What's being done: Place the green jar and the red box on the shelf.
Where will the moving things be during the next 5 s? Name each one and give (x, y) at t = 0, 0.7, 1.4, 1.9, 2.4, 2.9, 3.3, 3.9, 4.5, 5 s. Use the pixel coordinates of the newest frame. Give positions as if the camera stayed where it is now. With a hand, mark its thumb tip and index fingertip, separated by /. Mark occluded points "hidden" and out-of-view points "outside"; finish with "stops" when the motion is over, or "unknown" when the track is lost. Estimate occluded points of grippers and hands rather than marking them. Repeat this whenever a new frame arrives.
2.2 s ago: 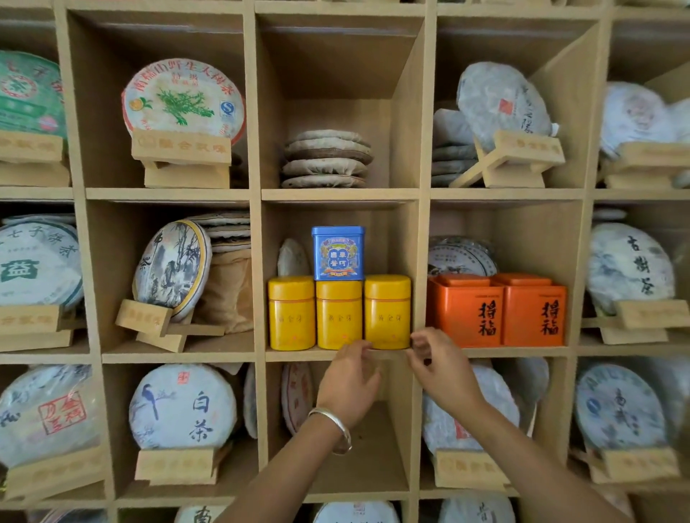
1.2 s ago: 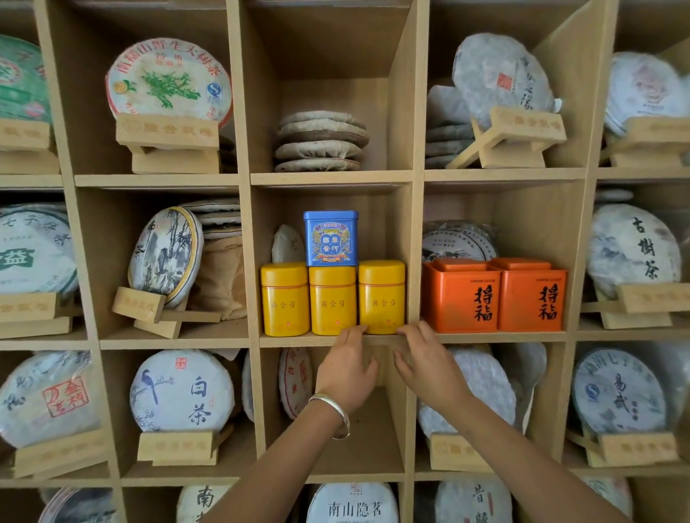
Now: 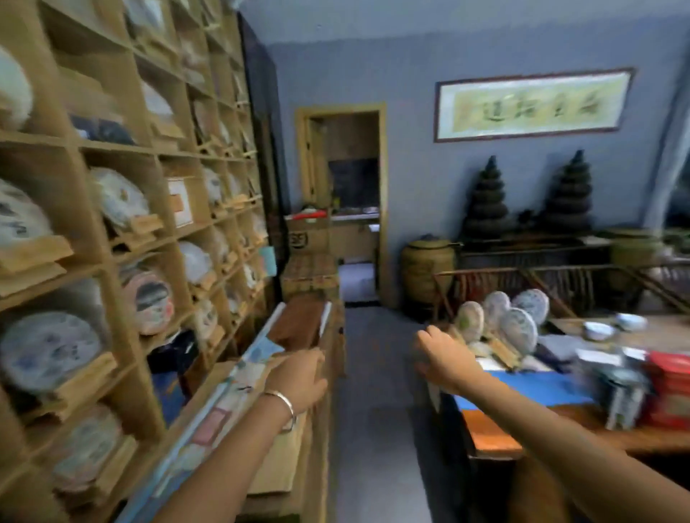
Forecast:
green and white tea tin with dark green lid: (622, 397) (622, 397) (622, 397) (622, 397) (658, 408) (661, 407) (635, 419) (493, 511) outside outside
red rectangular tea tin: (668, 390) (668, 390) (668, 390) (668, 390) outside outside outside (538, 442) outside outside
left hand: (322, 376)/(322, 365) (590, 362)/(582, 352) (676, 374)/(665, 361) (666, 377)/(645, 365) (675, 407)/(650, 377) (682, 405)/(652, 374) (654, 406)/(626, 380) (530, 498)/(486, 454) outside outside
right hand: (417, 362)/(421, 345) outside outside outside outside outside outside/(676, 359) (568, 440)/(505, 394) outside outside

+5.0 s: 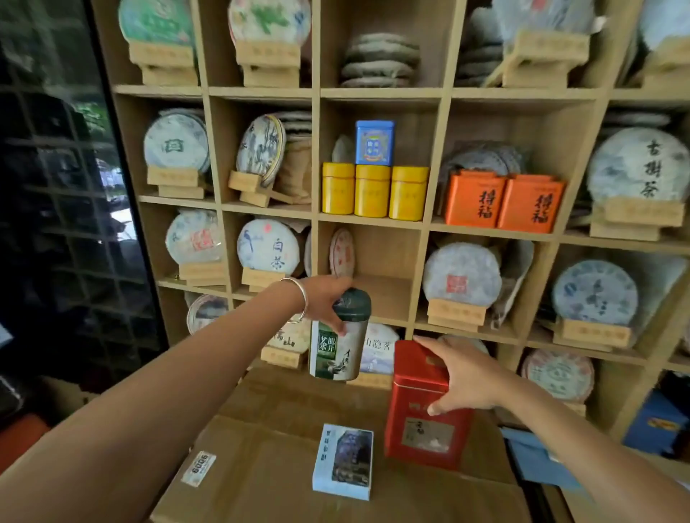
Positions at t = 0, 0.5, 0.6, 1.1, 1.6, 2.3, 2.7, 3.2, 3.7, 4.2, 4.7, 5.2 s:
green and white tea tin with dark green lid: (340, 336) (346, 280) (347, 273) (343, 274) stops
red rectangular tea tin: (428, 405) (400, 319) (394, 307) (384, 288) (384, 286) (379, 271) stops
left hand: (347, 333)/(354, 292) (349, 275)/(357, 245) (350, 268)/(359, 239) (345, 269)/(355, 246) (340, 267)/(348, 254) (343, 267)/(352, 243) (342, 270)/(352, 245) (343, 270)/(353, 245) (344, 269)/(353, 244) (346, 273)/(352, 244) (350, 303)/(354, 294) (358, 305)/(356, 299)
right hand: (424, 413)/(413, 331) (395, 320)/(398, 263) (389, 309)/(395, 255) (380, 290)/(384, 242) (379, 288)/(382, 241) (376, 267)/(378, 230) (376, 269)/(377, 232) (377, 269)/(376, 233) (377, 269)/(376, 232) (377, 270)/(378, 234) (391, 299)/(394, 290) (395, 315)/(396, 307)

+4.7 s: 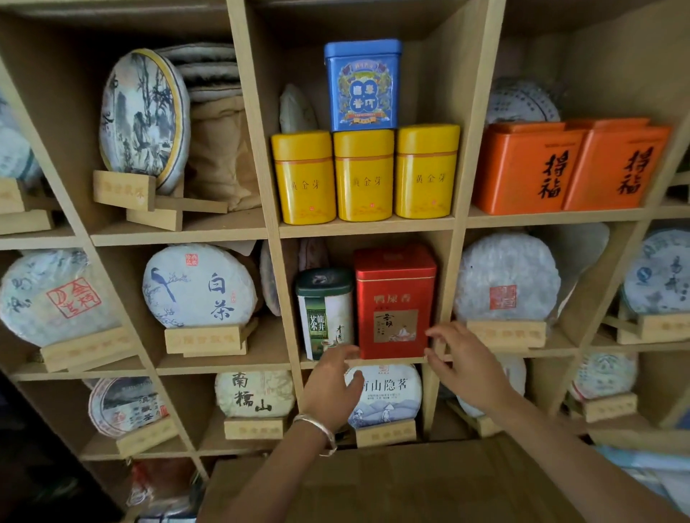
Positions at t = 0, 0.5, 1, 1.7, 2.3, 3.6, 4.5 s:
green and white tea tin with dark green lid: (326, 314) (326, 314) (326, 314) (326, 314) (326, 314) (329, 315) (306, 321)
left hand: (360, 369)/(363, 350) (368, 360)/(360, 348) (361, 357)/(357, 346) (359, 354)/(357, 348) (346, 378)/(334, 363) (319, 361)/(308, 358) (473, 450)/(467, 435)
right hand: (425, 352)/(425, 334) (426, 365)/(422, 349) (423, 355)/(425, 361) (424, 355)/(428, 363) (421, 367)/(426, 369) (343, 364)/(356, 338) (509, 454)/(512, 455)

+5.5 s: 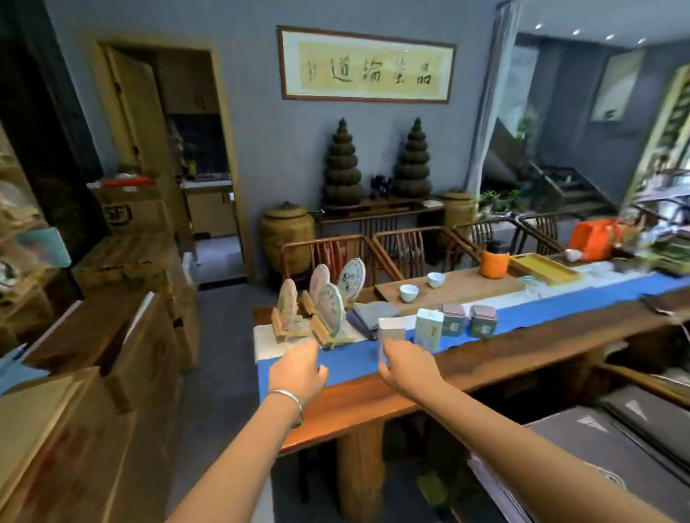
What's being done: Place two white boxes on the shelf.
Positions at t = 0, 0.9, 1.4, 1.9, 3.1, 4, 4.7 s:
pinkish white tea box: (391, 333) (391, 333) (405, 333) (395, 354) hidden hidden hidden
greenish white tea box: (428, 329) (428, 329) (436, 327) (432, 337) outside hidden hidden
left hand: (320, 361)/(314, 353) (413, 329)/(406, 303) (405, 330)/(399, 318) (399, 347)/(384, 336) unknown
right hand: (383, 358)/(389, 357) (458, 326)/(466, 310) (441, 323)/(440, 310) (437, 331)/(424, 321) unknown

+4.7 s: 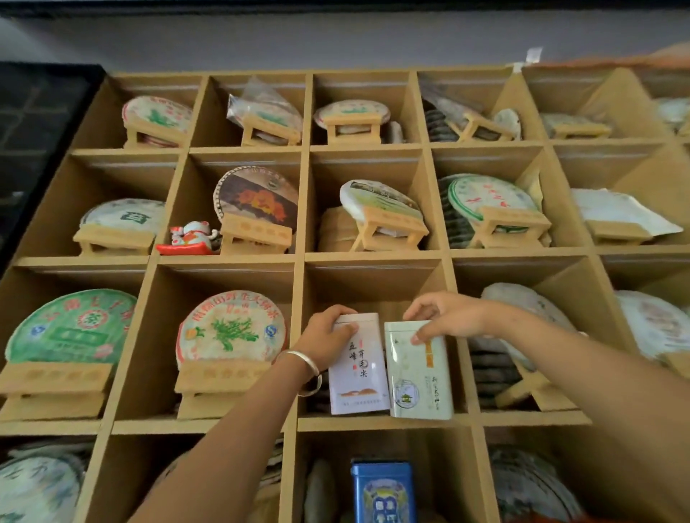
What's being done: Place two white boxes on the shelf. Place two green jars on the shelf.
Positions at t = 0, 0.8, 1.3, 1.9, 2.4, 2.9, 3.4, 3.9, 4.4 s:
pinkish white tea box: (358, 364) (351, 371) (349, 368) (349, 368) (350, 367) (342, 357) stops
greenish white tea box: (418, 370) (405, 369) (403, 367) (401, 367) (402, 366) (395, 351) stops
left hand: (353, 323)/(356, 318) (363, 374)/(356, 323) (362, 375)/(355, 324) (363, 375)/(356, 325) (370, 346)/(363, 297) (424, 394)/(425, 390) outside unknown
right hand: (411, 343)/(405, 322) (388, 367)/(409, 310) (399, 373)/(414, 363) (400, 374)/(415, 365) (405, 356)/(420, 337) (484, 396)/(487, 382) unknown

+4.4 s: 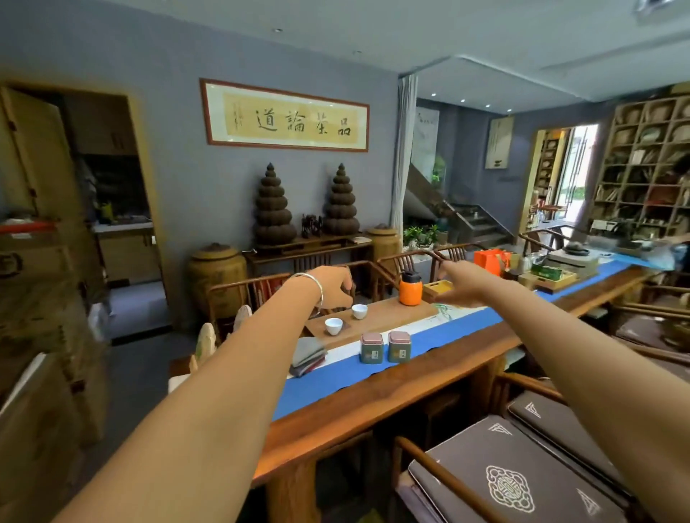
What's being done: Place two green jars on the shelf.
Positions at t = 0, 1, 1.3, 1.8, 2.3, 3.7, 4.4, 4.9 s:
gray-green jar with pink lid: (399, 346) (399, 346) (399, 346) (399, 342) (383, 342) outside hidden hidden
left hand: (350, 302)/(350, 291) (372, 314)/(369, 304) (373, 337)/(372, 320) (376, 348)/(377, 332) (360, 346)/(360, 333) unknown
right hand: (431, 299)/(437, 277) (401, 309)/(405, 295) (403, 331)/(401, 315) (401, 345)/(397, 330) (387, 343)/(380, 329) outside unknown

